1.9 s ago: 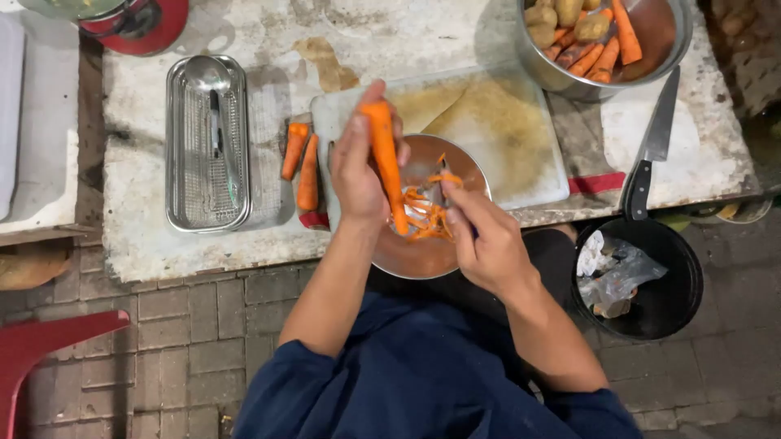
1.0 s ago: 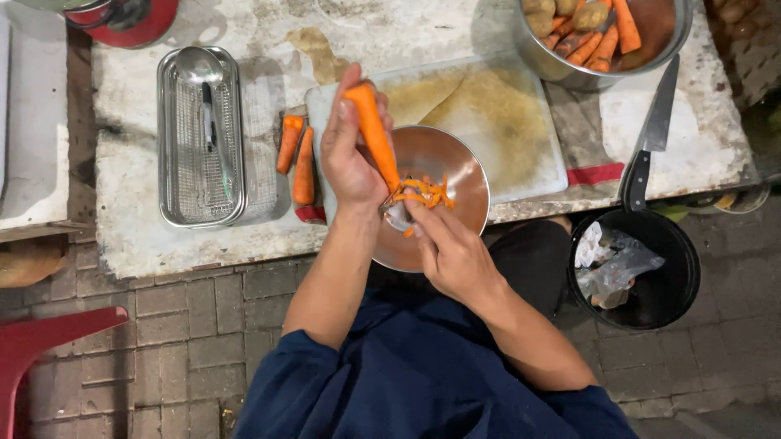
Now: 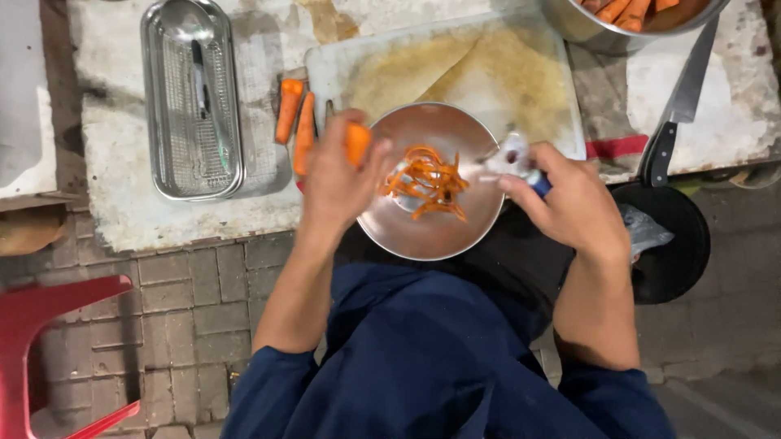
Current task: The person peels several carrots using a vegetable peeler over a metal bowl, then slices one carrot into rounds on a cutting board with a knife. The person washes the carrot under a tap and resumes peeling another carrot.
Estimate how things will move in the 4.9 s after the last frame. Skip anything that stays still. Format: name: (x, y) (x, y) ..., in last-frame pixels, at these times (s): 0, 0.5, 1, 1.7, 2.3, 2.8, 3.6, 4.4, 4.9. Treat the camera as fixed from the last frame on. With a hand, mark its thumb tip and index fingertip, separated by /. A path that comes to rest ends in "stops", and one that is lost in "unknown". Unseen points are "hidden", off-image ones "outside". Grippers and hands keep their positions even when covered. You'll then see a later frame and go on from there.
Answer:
slender carrot: (356, 144) (345, 91) (352, 142) (267, 67) outside (323, 32) stops
thick tapered carrot: (304, 134) (304, 134) (304, 134) (304, 134) (304, 134) (304, 134) (388, 116) (489, 137) (457, 157)
blue-handled vegetable peeler: (520, 167) (603, 152) (546, 166) (542, 210) (502, 214) (522, 170) (565, 150) (547, 141) (555, 137)
metal mixing bowl: (428, 182) (431, 117) stops
left hand: (386, 145)/(362, 116) (364, 99)/(350, 84) (349, 112)/(361, 80) (251, 21)/(232, 17) outside (305, 61)/(294, 72) (366, 118)/(383, 94) (465, 148)/(472, 118) (457, 162)/(461, 135)
right hand: (505, 183)/(525, 164) (578, 169)/(587, 152) (536, 179)/(547, 187) (538, 198)/(538, 178) (492, 218)/(502, 207) (511, 170)/(529, 163) (585, 145)/(579, 128) (492, 159)/(523, 145) (513, 174)/(534, 135)

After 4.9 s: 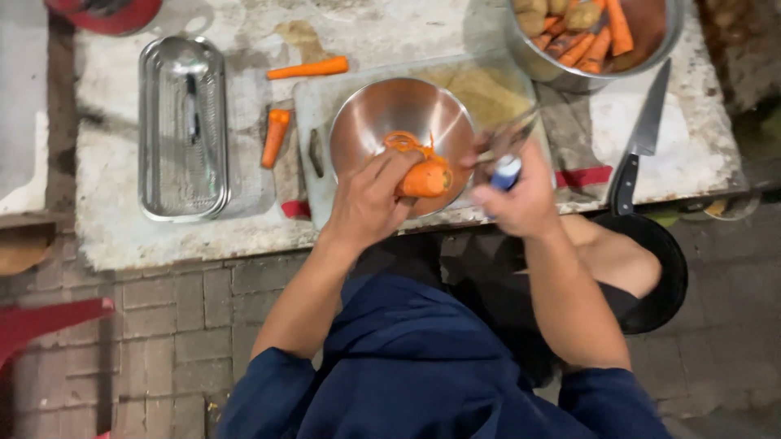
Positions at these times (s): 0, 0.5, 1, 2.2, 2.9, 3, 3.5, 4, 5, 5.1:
thick tapered carrot: (422, 179) (373, 173) (358, 161) (386, 152) (367, 135) (372, 141) (375, 140) (367, 137) (361, 130) (347, 129)
blue-handled vegetable peeler: (506, 161) (528, 125) (434, 122) (422, 125) (415, 133) (410, 132) (411, 126) (445, 102) (475, 99) (482, 99)
left hand: (422, 184)/(423, 158) (395, 187)/(366, 158) (373, 173)/(358, 147) (392, 160)/(393, 133) (375, 143)/(369, 124) (378, 156)/(376, 127) (381, 156)/(385, 129) (378, 148)/(369, 124) (369, 142)/(366, 124) (355, 136)/(350, 125)
right hand: (470, 194)/(490, 159) (537, 123)/(534, 124) (436, 99)/(446, 132) (395, 118)/(440, 127) (412, 115)/(447, 133) (397, 117)/(434, 136) (389, 118)/(429, 125) (407, 99)/(443, 106) (425, 99)/(463, 118) (436, 104)/(466, 107)

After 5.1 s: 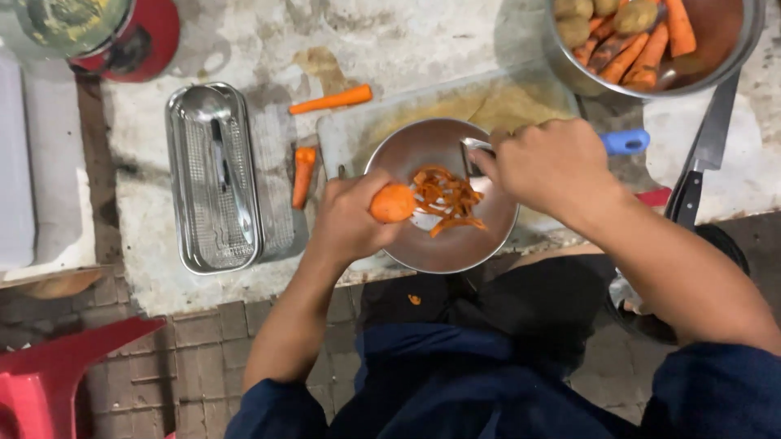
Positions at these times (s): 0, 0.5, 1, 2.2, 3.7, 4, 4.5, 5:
thick tapered carrot: (392, 204) (409, 312) (422, 332) (428, 183) (363, 133) (375, 141) (416, 178) (429, 183)
blue-handled vegetable peeler: (537, 152) (496, 176) (537, 180) (459, 200) (431, 214) (476, 208) (443, 189) (442, 177)
left hand: (400, 208)/(395, 200) (420, 313)/(426, 293) (410, 337)/(420, 327) (421, 195)/(440, 152) (296, 99)/(342, 74) (323, 115)/(381, 84) (361, 143)/(408, 125) (406, 140)/(441, 139)
right hand: (484, 159)/(517, 158) (497, 194)/(511, 159) (523, 200)/(546, 187) (476, 237)/(465, 198) (460, 239)/(445, 207) (485, 227)/(478, 191) (466, 219)/(447, 183) (460, 209)/(442, 170)

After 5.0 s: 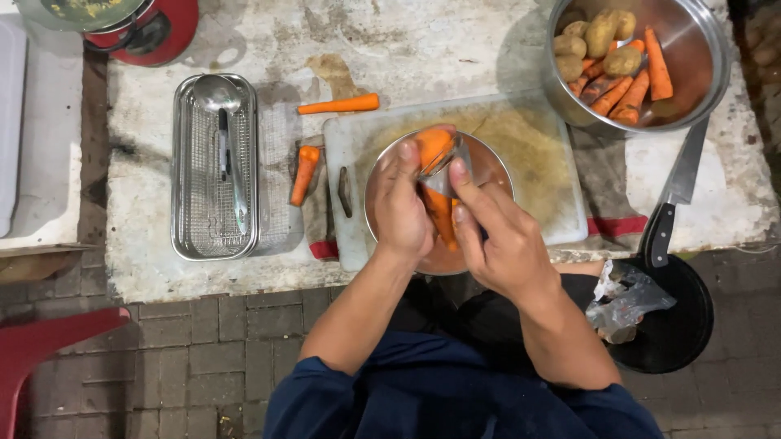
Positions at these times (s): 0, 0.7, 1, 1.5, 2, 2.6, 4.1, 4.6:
thick tapered carrot: (437, 177) (382, 126) (392, 149) (421, 175) (427, 184) (356, 133) (392, 147) (438, 202)
blue-handled vegetable peeler: (448, 174) (433, 214) (465, 203) (455, 193) (445, 195) (454, 226) (431, 226) (484, 218)
left hand: (420, 134)/(451, 137) (325, 92)/(376, 65) (347, 108)/(404, 92) (413, 157)/(447, 140) (411, 153)/(444, 135) (290, 98)/(341, 64) (352, 112)/(381, 97) (377, 120)/(386, 118)
right hand: (462, 206)/(449, 167) (456, 237)/(443, 203) (473, 223)/(461, 192) (457, 211)/(445, 178) (450, 215)/(438, 183) (459, 240)/(448, 210) (434, 238)/(422, 206) (475, 222)/(464, 197)

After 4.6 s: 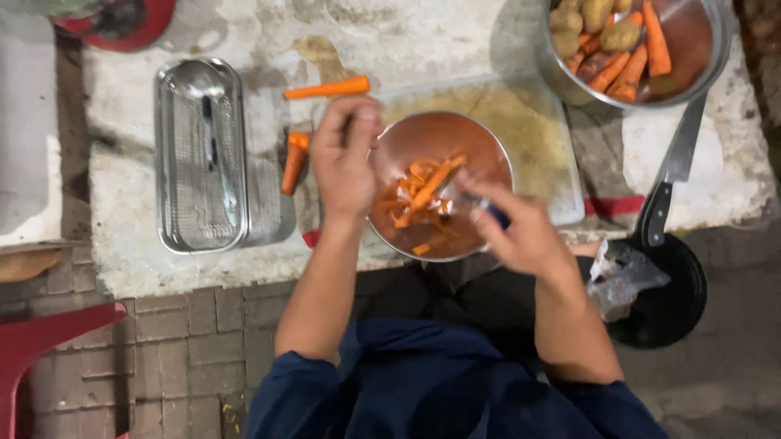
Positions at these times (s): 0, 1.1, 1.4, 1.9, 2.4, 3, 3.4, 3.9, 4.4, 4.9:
thick tapered carrot: (431, 190) (418, 159) (421, 165) (425, 169) (413, 152) (387, 129) (416, 161) (410, 149) (345, 123) (406, 152)
blue-handled vegetable peeler: (478, 205) (491, 200) (476, 180) (460, 177) (433, 190) (471, 194) (447, 168) (428, 189) (427, 219) (472, 186)
left hand: (365, 106)/(374, 103) (414, 147)/(431, 117) (410, 150)/(424, 107) (412, 150)/(421, 111) (392, 129)/(398, 96) (354, 105)/(385, 78) (392, 134)/(399, 96) (390, 131)/(388, 101) (297, 99)/(334, 75) (379, 128)/(393, 95)
right hand: (469, 209)/(457, 184) (491, 191)/(493, 156) (475, 199)/(493, 149) (458, 191)/(455, 147) (442, 213)/(429, 179) (474, 216)/(474, 172) (453, 189)/(441, 150) (441, 213)/(424, 182) (436, 237)/(423, 216) (470, 197)/(462, 159)

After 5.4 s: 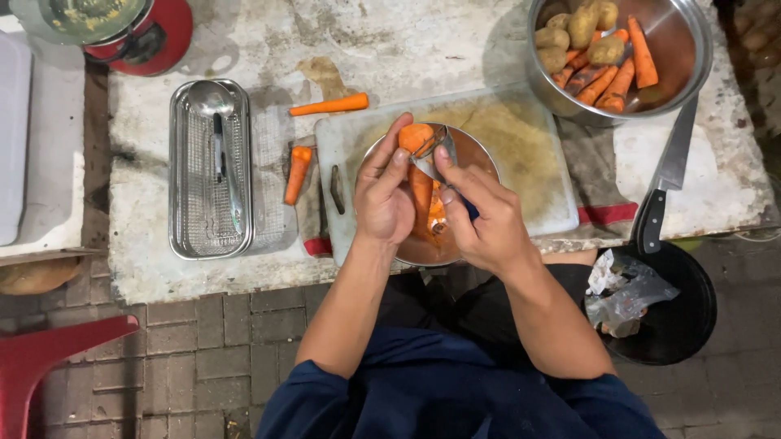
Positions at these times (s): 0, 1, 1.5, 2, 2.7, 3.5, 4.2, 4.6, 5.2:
thick tapered carrot: (419, 171) (363, 129) (389, 159) (406, 166) (398, 132) (409, 164) (408, 157) (379, 135) (386, 147)
blue-handled vegetable peeler: (447, 176) (425, 219) (421, 168) (421, 174) (435, 204) (440, 175) (431, 183) (417, 200) (459, 206)
left hand: (404, 153)/(402, 118) (325, 106)/(324, 73) (363, 136)/(374, 105) (386, 142)/(388, 114) (365, 110)/(378, 81) (384, 144)/(397, 110) (385, 136)/(391, 109) (337, 114)/(351, 82) (362, 122)/(375, 91)
right hand: (449, 188)/(434, 157) (425, 235)/(413, 207) (422, 184)/(412, 148) (426, 192)/(413, 160) (441, 224)/(427, 198) (442, 191)/(430, 154) (430, 197)/(416, 166) (426, 218)/(413, 194) (466, 220)/(447, 192)

